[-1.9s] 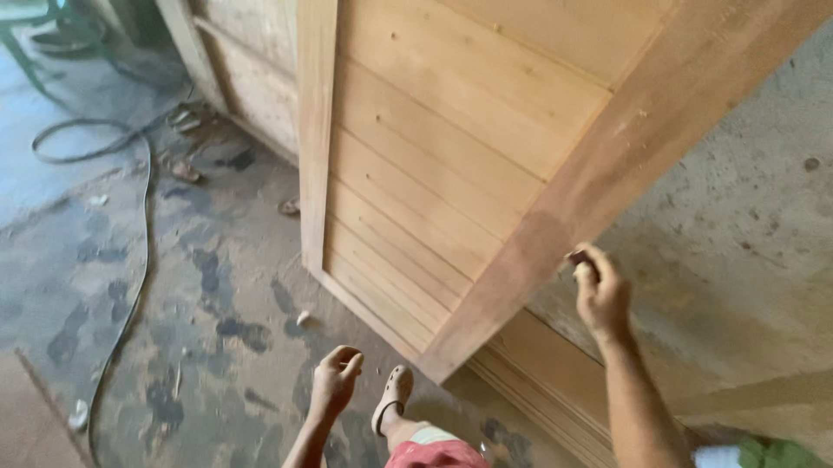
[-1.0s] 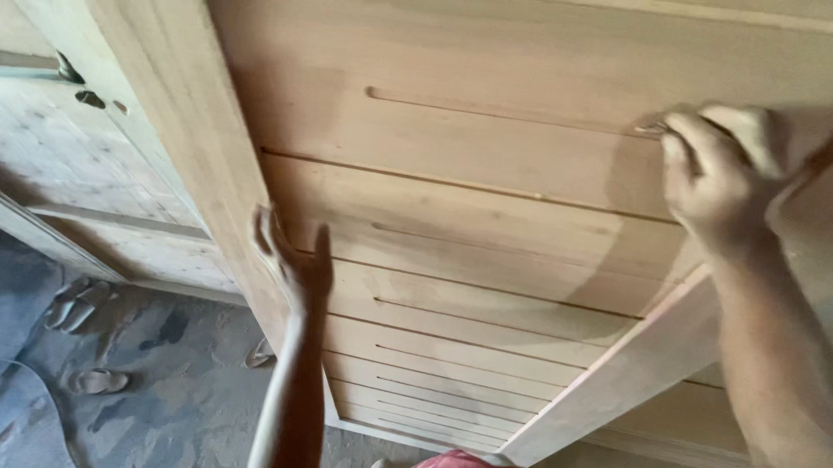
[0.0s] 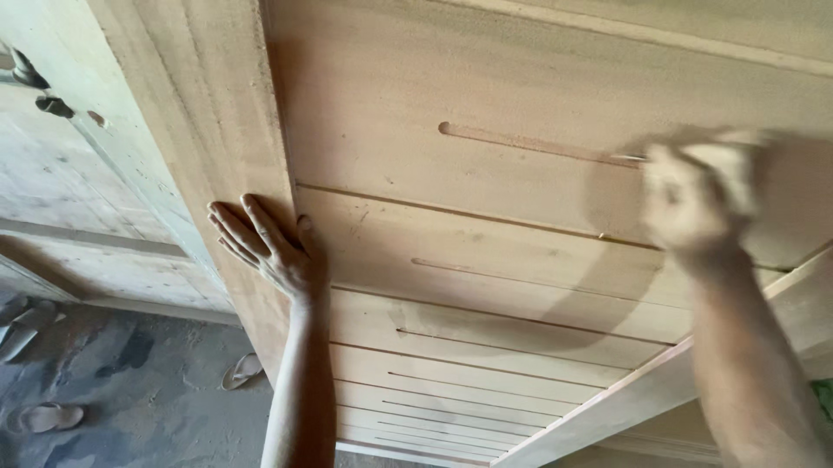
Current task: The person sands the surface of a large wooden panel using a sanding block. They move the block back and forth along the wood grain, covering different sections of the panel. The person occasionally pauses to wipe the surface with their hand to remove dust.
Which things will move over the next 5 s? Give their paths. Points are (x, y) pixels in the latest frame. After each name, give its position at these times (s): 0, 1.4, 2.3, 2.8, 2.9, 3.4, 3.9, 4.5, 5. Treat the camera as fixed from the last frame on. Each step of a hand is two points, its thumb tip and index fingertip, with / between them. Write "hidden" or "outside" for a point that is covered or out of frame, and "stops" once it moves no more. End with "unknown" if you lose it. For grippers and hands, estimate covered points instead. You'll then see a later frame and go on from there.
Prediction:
folded brown sandpaper: (633, 157) (789, 209) (787, 207) (728, 204) (668, 187) (599, 169) (505, 164) (727, 195) (588, 164)
left hand: (300, 213)/(243, 197) (281, 227)/(228, 206) (468, 250)/(439, 213) (471, 249)/(445, 214) (473, 251)/(447, 213) (480, 251)/(463, 215) (481, 249)/(466, 212) (472, 247)/(447, 210) (475, 247)/(453, 213)
right hand: (661, 156)/(658, 157) (799, 198)/(819, 203) (795, 208)/(802, 215) (723, 208)/(738, 203) (666, 196)/(677, 186) (615, 173)/(620, 174) (502, 168)/(508, 163) (721, 191)/(738, 193) (592, 163)/(599, 162)

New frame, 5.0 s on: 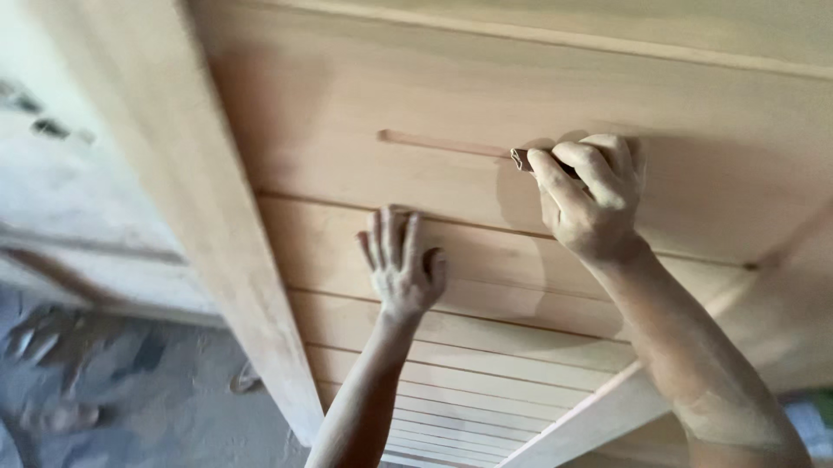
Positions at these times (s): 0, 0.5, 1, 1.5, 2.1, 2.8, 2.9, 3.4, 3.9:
folded brown sandpaper: (525, 160) (438, 143) (417, 135) (409, 135) (397, 142) (577, 173) (666, 186) (678, 184) (608, 177)
left hand: (438, 247)/(413, 214) (442, 246)/(419, 209) (445, 250)/(425, 213) (446, 250)/(430, 213) (445, 250)/(421, 212) (434, 251)/(403, 216) (433, 252)/(401, 214) (434, 251)/(400, 211) (433, 250)/(404, 217)
right hand: (529, 158)/(534, 157) (443, 144)/(447, 142) (419, 134)/(420, 128) (424, 136)/(423, 132) (413, 151)/(414, 142) (589, 183)/(596, 176) (658, 185)/(675, 181) (690, 187)/(703, 186) (608, 176)/(615, 169)

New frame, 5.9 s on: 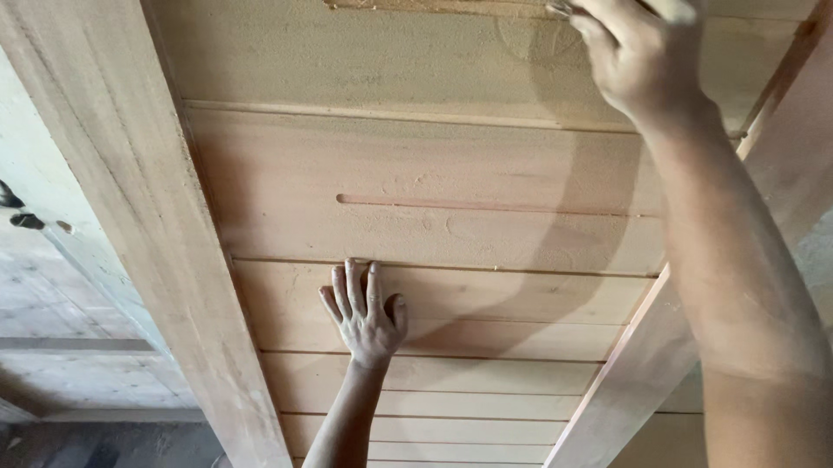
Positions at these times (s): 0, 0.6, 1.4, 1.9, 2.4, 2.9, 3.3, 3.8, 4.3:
folded brown sandpaper: (560, 9) (562, 6) (490, 3) outside outside outside outside (634, 11) (745, 14)
left hand: (397, 294)/(371, 264) (451, 244)/(420, 202) (454, 247)/(422, 204) (455, 246)/(422, 203) (457, 246)/(428, 204) (456, 249)/(427, 205) (456, 247)/(426, 205) (448, 245)/(413, 205) (448, 245)/(413, 206)
right hand: outside/(589, 10) outside outside/(517, 4) outside outside/(441, 3) outside outside/(457, 7) (666, 4)/(661, 11) (718, 17)/(718, 26)

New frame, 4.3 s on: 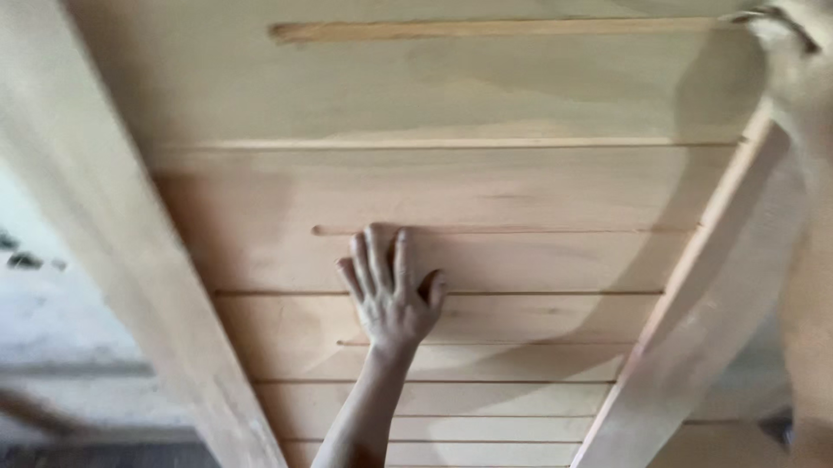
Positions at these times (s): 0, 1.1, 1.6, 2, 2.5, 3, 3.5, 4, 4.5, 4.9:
folded brown sandpaper: (747, 16) (295, 24) (321, 38) (394, 35) (505, 34) (544, 38) (327, 34) (310, 29) (304, 31) (299, 25)
left hand: (440, 270)/(401, 231) (448, 274)/(415, 230) (446, 270)/(409, 230) (444, 270)/(407, 230) (441, 268)/(402, 229) (445, 270)/(408, 227) (450, 268)/(414, 226) stops
right hand: (717, 20)/(717, 30) (319, 21)/(318, 30) (346, 35)/(356, 34) (395, 31)/(406, 36) (510, 33)/(526, 31) (552, 44)/(554, 37) (347, 32)/(351, 33) (333, 49)/(320, 26) (315, 46)/(309, 35) (317, 39)/(320, 35)

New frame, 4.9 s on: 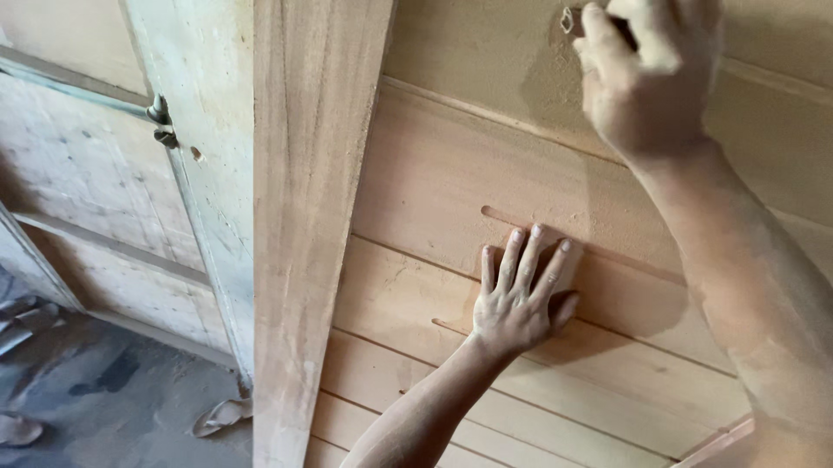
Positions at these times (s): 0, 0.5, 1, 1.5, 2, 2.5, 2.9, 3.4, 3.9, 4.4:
folded brown sandpaper: (574, 21) (653, 56) (662, 77) (634, 26) (599, 24) (596, 16) (595, 10) (578, 16) (576, 20) (574, 24)
left hand: (573, 296)/(565, 245) (571, 290)/(563, 238) (577, 86)/(595, 4) (559, 82)/(571, 6) (539, 75)/(527, 6) stops
right hand: (583, 39)/(589, 36) (692, 45)/(664, 49) (626, 88)/(675, 58) (648, 40)/(650, 36) (628, 19)/(598, 32) (611, 17)/(580, 31) (628, 9)/(611, 30) (616, 16)/(593, 31) unknown

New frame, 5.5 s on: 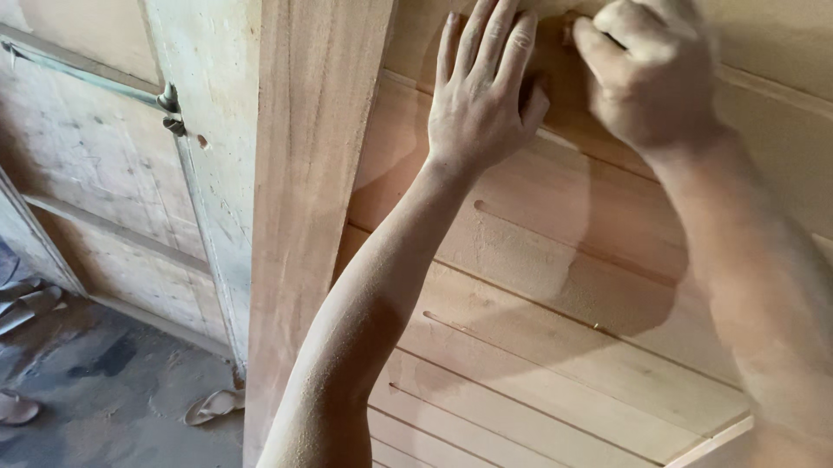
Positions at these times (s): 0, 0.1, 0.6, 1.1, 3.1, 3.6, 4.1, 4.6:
folded brown sandpaper: (571, 29) (565, 30) (573, 45) (632, 165) hidden (591, 398) (515, 355) (505, 348)
left hand: (532, 78)/(524, 9) (532, 79)/(523, 9) (525, 86)/(523, 11) (543, 68)/(546, 6) (489, 266)/(460, 217) (432, 341)/(400, 303) (429, 371)/(400, 335) (433, 373)/(406, 335)
right hand: (589, 13)/(587, 11) (593, 30)/(586, 38) (588, 26)/(580, 36) (627, 174)/(634, 166) (611, 240)/(618, 245) (593, 400)/(601, 401) (520, 356)/(523, 354) (503, 349)/(510, 349)

